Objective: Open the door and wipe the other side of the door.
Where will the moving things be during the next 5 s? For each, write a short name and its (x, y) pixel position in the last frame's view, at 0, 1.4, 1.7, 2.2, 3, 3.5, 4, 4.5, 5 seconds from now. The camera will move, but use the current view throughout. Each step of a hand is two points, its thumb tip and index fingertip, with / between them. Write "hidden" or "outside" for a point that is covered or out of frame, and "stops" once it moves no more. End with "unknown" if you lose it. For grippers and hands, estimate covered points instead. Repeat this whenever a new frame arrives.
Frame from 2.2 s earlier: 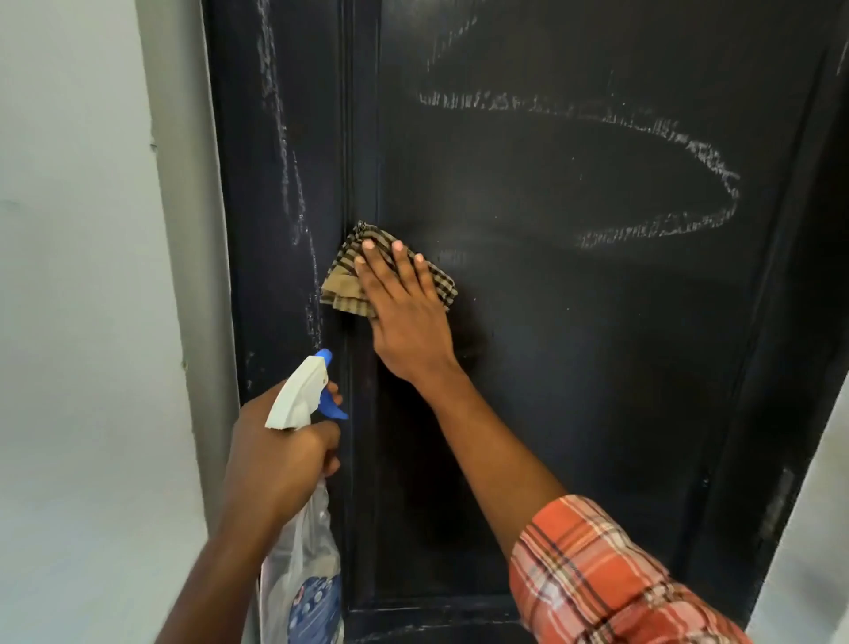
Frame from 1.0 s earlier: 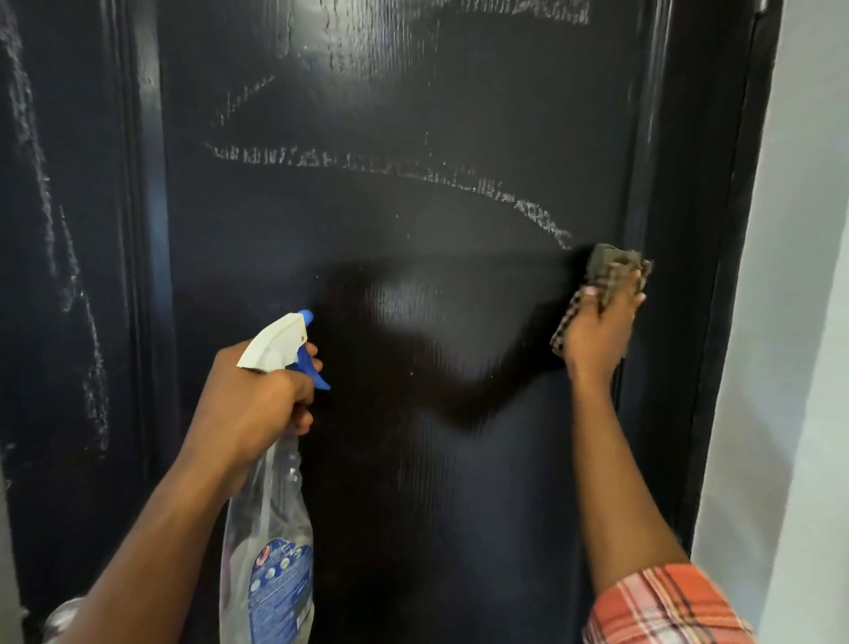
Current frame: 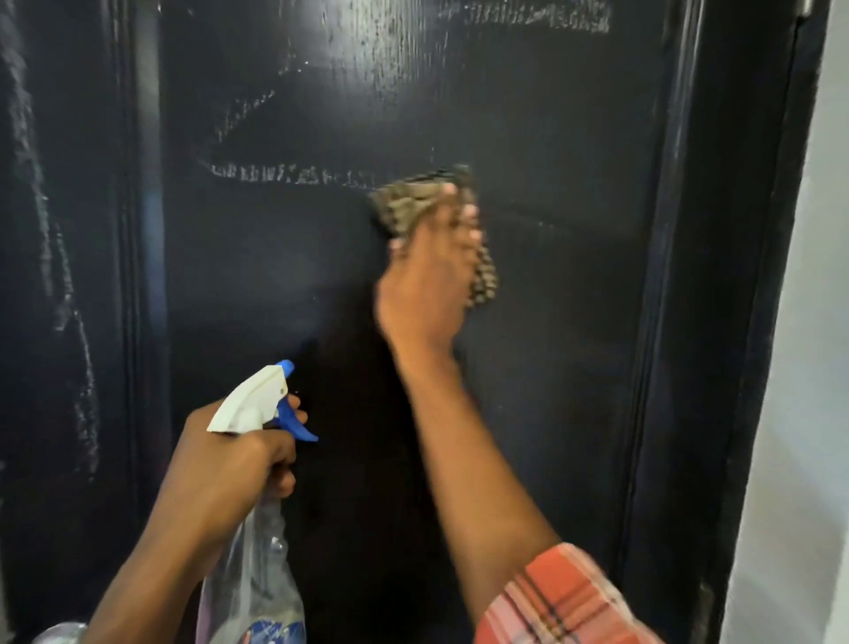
clear spray bottle with white and blue trigger: (252, 551) (89, 476) (148, 436) (83, 383) (202, 365) (219, 354) (100, 350) (46, 315) (70, 245)
beige and black checkered cloth: (435, 231) (542, 241) (422, 181) (435, 157) (498, 175) (408, 131) (517, 145) (241, 197) outside
left hand: (286, 456)/(308, 409) (145, 381)/(173, 341) (186, 337)/(207, 302) (117, 276)/(145, 246) (235, 255)/(263, 225) (258, 242)/(280, 213) (144, 230)/(176, 203) (95, 208)/(127, 184) (105, 138)/(133, 109)
right hand: (404, 252)/(446, 205) (516, 240)/(563, 216) (397, 199)/(435, 151) (416, 176)/(446, 116) (475, 196)/(498, 141) (389, 152)/(412, 81) (487, 154)/(527, 108) (248, 243)/(207, 193) outside

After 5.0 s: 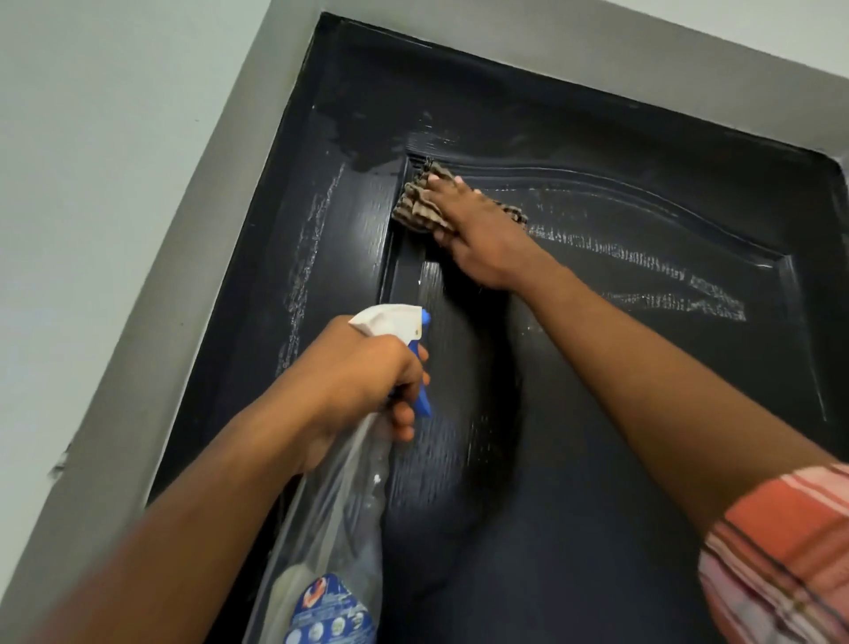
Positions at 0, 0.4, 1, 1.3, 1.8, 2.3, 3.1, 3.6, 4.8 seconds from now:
clear spray bottle with white and blue trigger: (334, 511) (290, 478) (381, 418) (397, 416) (487, 429) (478, 427) (415, 448) (380, 448) (187, 532)
beige and black checkered cloth: (448, 206) (445, 368) (572, 237) (635, 248) (688, 251) (601, 264) (712, 340) (547, 337) (471, 374)
left hand: (403, 392)/(431, 366) (369, 341)/(397, 323) (456, 287)/(475, 275) (478, 295)/(499, 283) (547, 321)/(565, 315) (544, 322)/(542, 310) (507, 358)/(479, 323) (429, 341)/(458, 320) (295, 352)/(332, 331)
right hand: (440, 234)/(430, 194) (460, 394)/(412, 356) (553, 243)/(567, 207) (606, 249)/(628, 238) (667, 248)/(681, 225) (582, 275)/(598, 230) (682, 336)/(706, 329) (532, 372)/(537, 314) (487, 414)/(441, 358)

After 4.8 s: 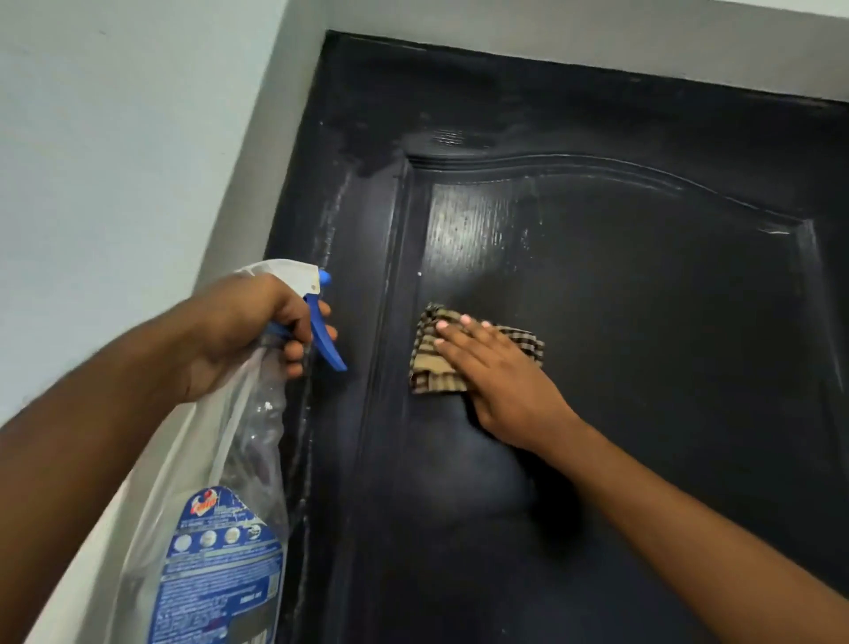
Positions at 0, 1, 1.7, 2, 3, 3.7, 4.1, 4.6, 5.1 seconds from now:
clear spray bottle with white and blue trigger: (228, 471) (192, 462) (118, 556) outside outside outside outside outside hidden
beige and black checkered cloth: (464, 352) (317, 261) (320, 375) (326, 255) (261, 551) (246, 579) outside outside outside
left hand: (301, 338)/(332, 320) (256, 340)/(284, 327) (212, 402)/(233, 394) (186, 495)/(225, 467) outside outside outside outside outside
right hand: (478, 387)/(438, 339) (335, 286)/(296, 256) (331, 404)/(292, 366) (327, 281)/(310, 240) (274, 582)/(232, 531) (254, 611)/(216, 566) outside outside outside

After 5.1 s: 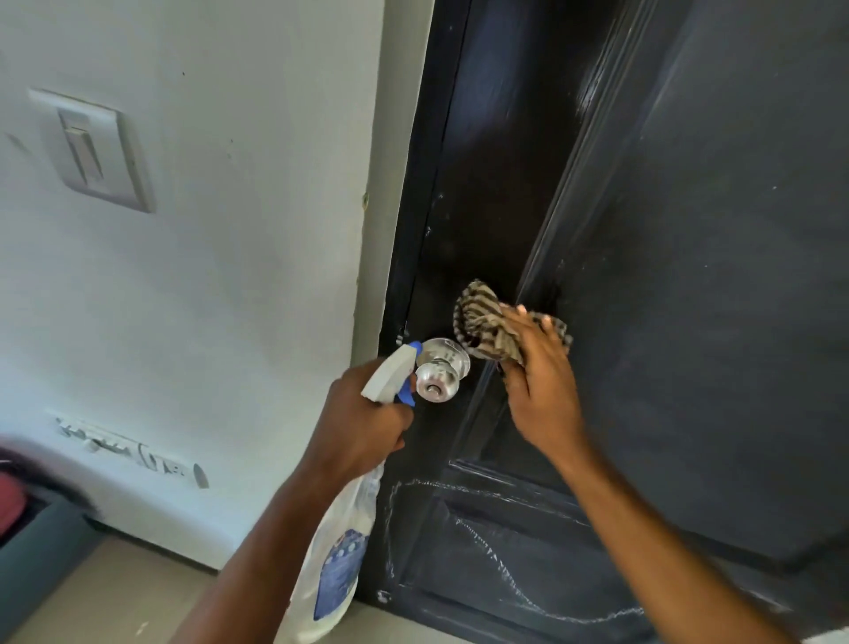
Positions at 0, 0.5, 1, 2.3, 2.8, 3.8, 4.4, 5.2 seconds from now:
clear spray bottle with white and blue trigger: (349, 507) (403, 568) (462, 548) (360, 563) (340, 538) (341, 494) (341, 488) (354, 492)
beige and black checkered cloth: (504, 325) (528, 400) (539, 422) (430, 379) (426, 377) (422, 366) (451, 370) (447, 366)
left hand: (407, 411)/(413, 373) (445, 466)/(438, 447) (479, 436)/(465, 396) (386, 460)/(376, 423) (386, 449)/(376, 410) (391, 419)/(387, 393) (391, 418)/(386, 386) (401, 422)/(395, 393)
right hand: (503, 357)/(499, 317) (524, 407)/(522, 383) (539, 427)/(533, 405) (421, 419)/(421, 408) (430, 389)/(437, 355) (440, 369)/(414, 345) (481, 379)/(455, 348) (469, 373)/(455, 342)

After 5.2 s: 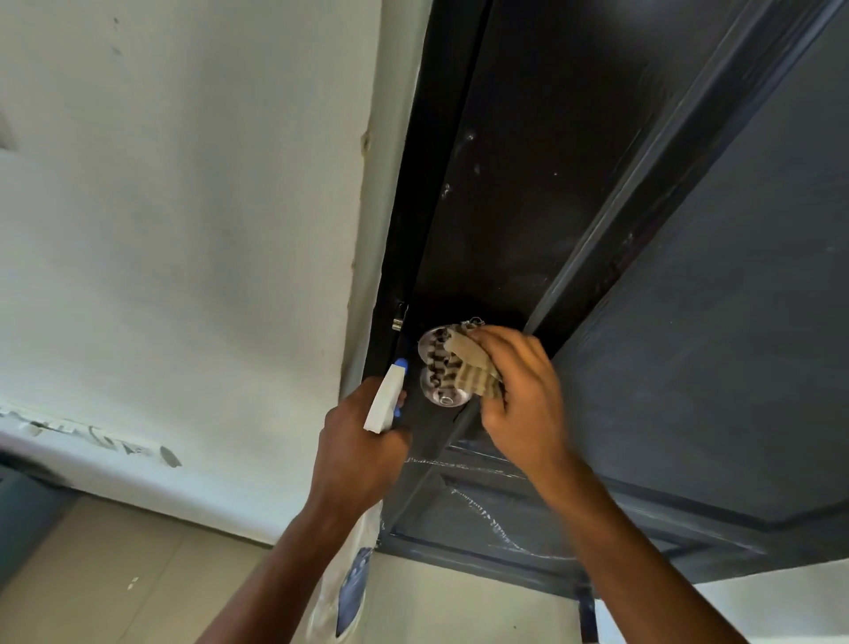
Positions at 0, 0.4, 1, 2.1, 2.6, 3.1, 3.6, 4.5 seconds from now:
clear spray bottle with white and blue trigger: (356, 518) (339, 527) (323, 536) (276, 578) (291, 572) (292, 565) (273, 564) (332, 560)
beige and black checkered cloth: (463, 360) (431, 359) (482, 378) (398, 369) (417, 424) (415, 410) (388, 397) (465, 358)
left hand: (406, 423)/(399, 394) (387, 419)/(374, 380) (381, 426)/(367, 394) (330, 464)/(329, 431) (352, 456)/(351, 429) (343, 456)/(337, 416) (329, 434)/(327, 412) (375, 460)/(367, 432)
right hand: (491, 370)/(472, 328) (407, 356)/(426, 368) (484, 385)/(484, 348) (403, 370)/(416, 357) (424, 416)/(434, 402) (440, 409)/(422, 387) (393, 392)/(385, 371) (406, 409)/(412, 392)

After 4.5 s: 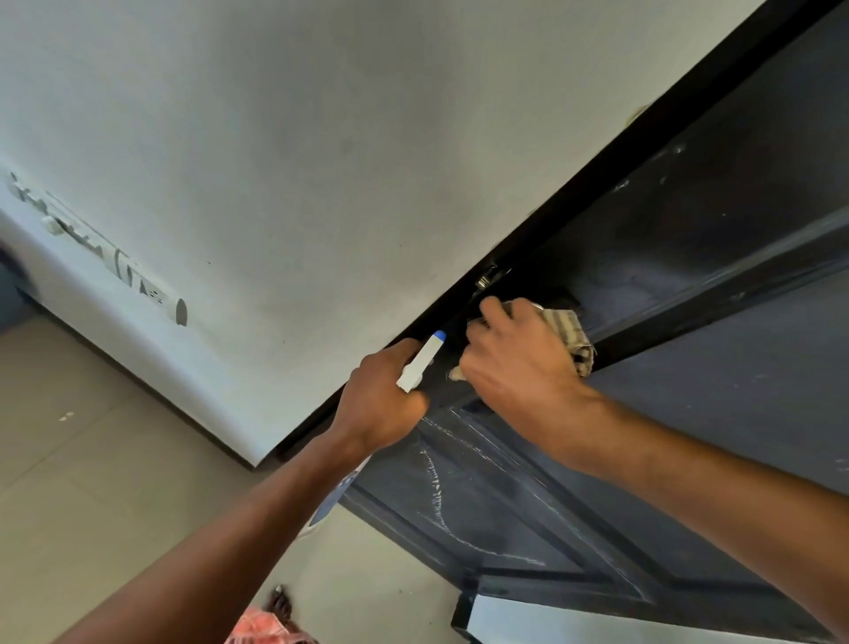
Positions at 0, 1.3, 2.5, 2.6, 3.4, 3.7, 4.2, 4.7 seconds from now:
clear spray bottle with white and blue trigger: (353, 461) (359, 450) (371, 471) (365, 468) (344, 434) (339, 432) (346, 462) (355, 544)
beige and black checkered cloth: (550, 339) (533, 332) (482, 367) (476, 364) (469, 309) (460, 329) (493, 421) (477, 484)
left hand: (420, 393)/(421, 367) (421, 384)/(432, 361) (448, 400)/(455, 375) (446, 396)/(450, 369) (419, 368)/(433, 344) (421, 368)/(430, 343) (421, 410)/(431, 381) (426, 477)/(432, 449)
right hand: (479, 360)/(484, 349) (579, 355)/(534, 325) (473, 402)/(498, 359) (464, 402)/(492, 358) (441, 330)/(482, 303) (442, 356)/(470, 319) (501, 423)/(524, 411) (487, 485)/(507, 474)

